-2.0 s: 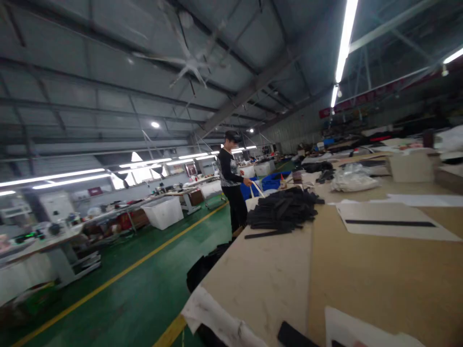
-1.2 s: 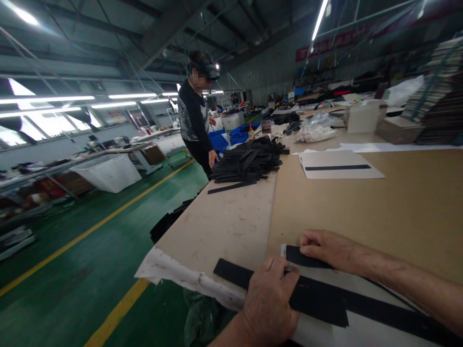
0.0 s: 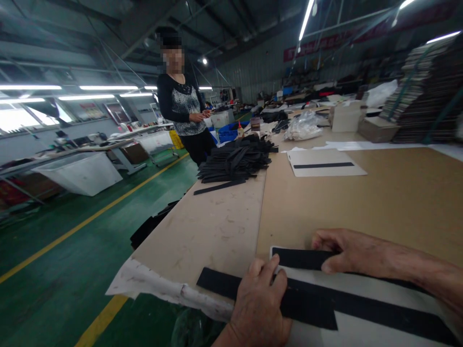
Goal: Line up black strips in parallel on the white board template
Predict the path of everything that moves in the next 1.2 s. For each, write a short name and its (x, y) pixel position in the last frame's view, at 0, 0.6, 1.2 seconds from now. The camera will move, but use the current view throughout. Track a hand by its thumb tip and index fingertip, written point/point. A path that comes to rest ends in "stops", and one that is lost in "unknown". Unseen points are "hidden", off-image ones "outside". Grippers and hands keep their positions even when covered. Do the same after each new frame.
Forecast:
black strip: (347, 267) (337, 266) (332, 264)
black strip: (266, 296) (252, 291) (251, 291)
left hand: (285, 313)/(285, 275) (265, 299)/(283, 270) (264, 301)/(284, 270)
right hand: (325, 269)/(321, 260) (399, 276)/(410, 280) (397, 272)/(404, 276)

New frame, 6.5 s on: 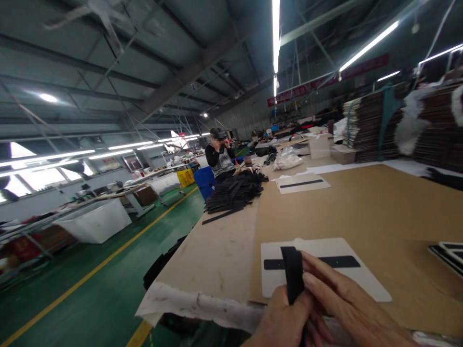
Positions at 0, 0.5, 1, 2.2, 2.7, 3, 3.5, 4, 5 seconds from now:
black strip: hidden (320, 300) (411, 249) (309, 251) (310, 252) (309, 245) (306, 250) (307, 252) (297, 251)
black strip: (294, 275) (304, 305) (266, 272) (256, 277) (257, 278) (256, 277) (249, 277) (246, 277) (253, 268)
left hand: (317, 281)/(329, 320) (334, 336)/outside (284, 282)/(289, 271) (269, 286)/(275, 267) (272, 285)/(273, 269) (267, 283)/(273, 268) (262, 281)/(271, 264) (260, 280)/(270, 263) (286, 268)/(281, 252)
right hand: (303, 271)/(289, 254) (322, 298)/(311, 304) (369, 212)/(373, 231) (277, 250)/(276, 250) (278, 252)/(276, 251) (299, 250)/(290, 243) (347, 251)/(353, 251) (356, 255)/(352, 251) (340, 257)/(313, 250)

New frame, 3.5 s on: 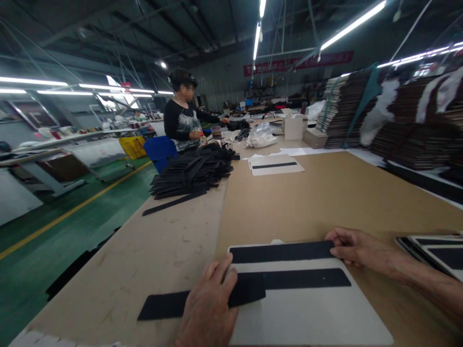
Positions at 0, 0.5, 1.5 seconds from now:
black strip: (282, 252) (281, 253) (271, 254)
black strip: (204, 299) (200, 301) (212, 286)
left hand: (223, 302)/(237, 272) (220, 299)/(236, 271) (257, 281)/(251, 256)
right hand: (328, 253)/(331, 249) (332, 253)/(327, 247) (321, 259)/(288, 249)

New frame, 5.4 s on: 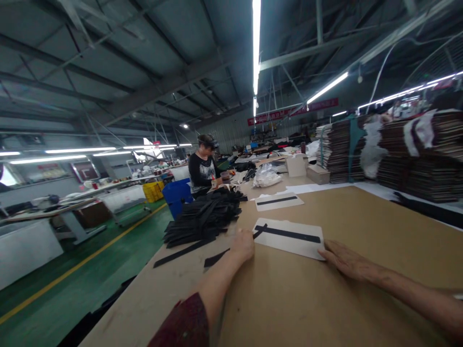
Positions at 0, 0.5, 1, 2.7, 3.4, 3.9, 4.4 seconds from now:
white board template: (289, 238) (291, 264) hidden outside stops
black strip: (235, 248) (227, 293) outside (386, 307) (295, 309) stops
left hand: (258, 241)/(254, 237) (250, 295)/(258, 283) outside outside outside outside outside

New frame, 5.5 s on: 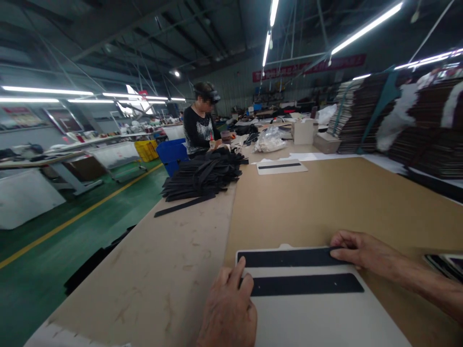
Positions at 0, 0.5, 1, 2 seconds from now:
left hand: (242, 303)/(253, 282) (241, 302)/(251, 279) (237, 302)/(250, 279) (280, 288)/(263, 258)
right hand: (330, 254)/(336, 254) (331, 253)/(336, 254) (331, 251)/(335, 253) (332, 265)/(298, 251)

